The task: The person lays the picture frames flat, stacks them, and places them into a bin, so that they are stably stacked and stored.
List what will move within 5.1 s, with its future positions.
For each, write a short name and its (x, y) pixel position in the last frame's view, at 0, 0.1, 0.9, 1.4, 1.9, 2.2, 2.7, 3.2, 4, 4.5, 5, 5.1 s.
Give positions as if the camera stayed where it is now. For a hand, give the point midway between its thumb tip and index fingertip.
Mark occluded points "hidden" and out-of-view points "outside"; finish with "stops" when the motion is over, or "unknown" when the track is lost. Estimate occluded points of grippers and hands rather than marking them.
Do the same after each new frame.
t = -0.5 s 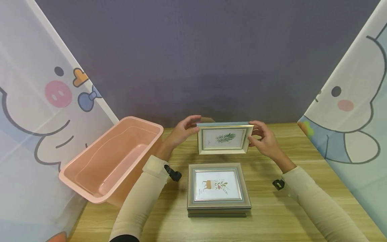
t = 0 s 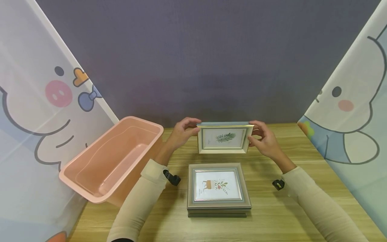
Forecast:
cream picture frame with green leaf print: (224, 138) (224, 138) (221, 151) (217, 170) (217, 178) stops
left hand: (200, 126) (200, 127) (194, 132) (191, 152) (191, 161) (191, 162) (191, 163) (191, 164) (155, 145) (140, 156) stops
right hand: (252, 131) (252, 131) (245, 134) (239, 154) (239, 162) stops

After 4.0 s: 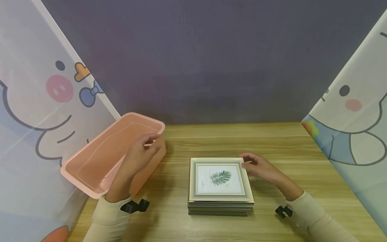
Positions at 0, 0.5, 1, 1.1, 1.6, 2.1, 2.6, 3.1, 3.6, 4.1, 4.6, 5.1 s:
pink plastic bin: (117, 158) (117, 158) (117, 157) (117, 157) (127, 152) (142, 144) (156, 140) (172, 135) (190, 132) (204, 130) (218, 129) (220, 129)
left hand: (157, 143) (141, 154) (140, 154) (140, 154) (146, 152) (155, 150) (166, 147) (177, 145) (192, 143) (206, 140) (222, 140) (221, 140)

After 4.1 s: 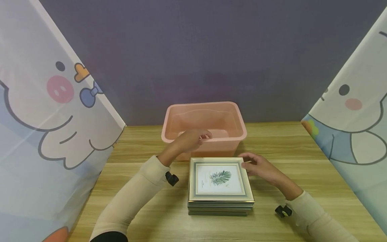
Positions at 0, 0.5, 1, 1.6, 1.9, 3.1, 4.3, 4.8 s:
pink plastic bin: (204, 130) (218, 130) (215, 126) stops
left hand: (206, 140) (222, 140) (221, 140) (194, 155) (191, 167) (188, 179) stops
right hand: (241, 164) (242, 164) (242, 163) (242, 163) (243, 163) (251, 177) (250, 180) (248, 181)

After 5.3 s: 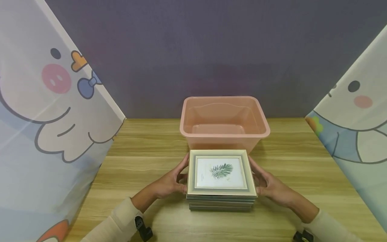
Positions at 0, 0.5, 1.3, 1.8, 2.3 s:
cream picture frame with green leaf print: (221, 172) (224, 166) (226, 147) (224, 123) (226, 94)
stack of picture frames: (221, 204) (226, 202) (228, 191) (227, 168) (226, 136)
left hand: (187, 172) (185, 166) (181, 146) (176, 121) (180, 91)
right hand: (254, 175) (262, 168) (272, 146) (273, 120) (272, 89)

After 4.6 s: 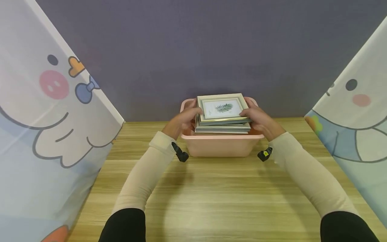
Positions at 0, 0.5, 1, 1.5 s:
cream picture frame with green leaf print: (222, 108) (222, 110) (220, 114) (220, 124)
left hand: (199, 104) (200, 108) (200, 108) (204, 116)

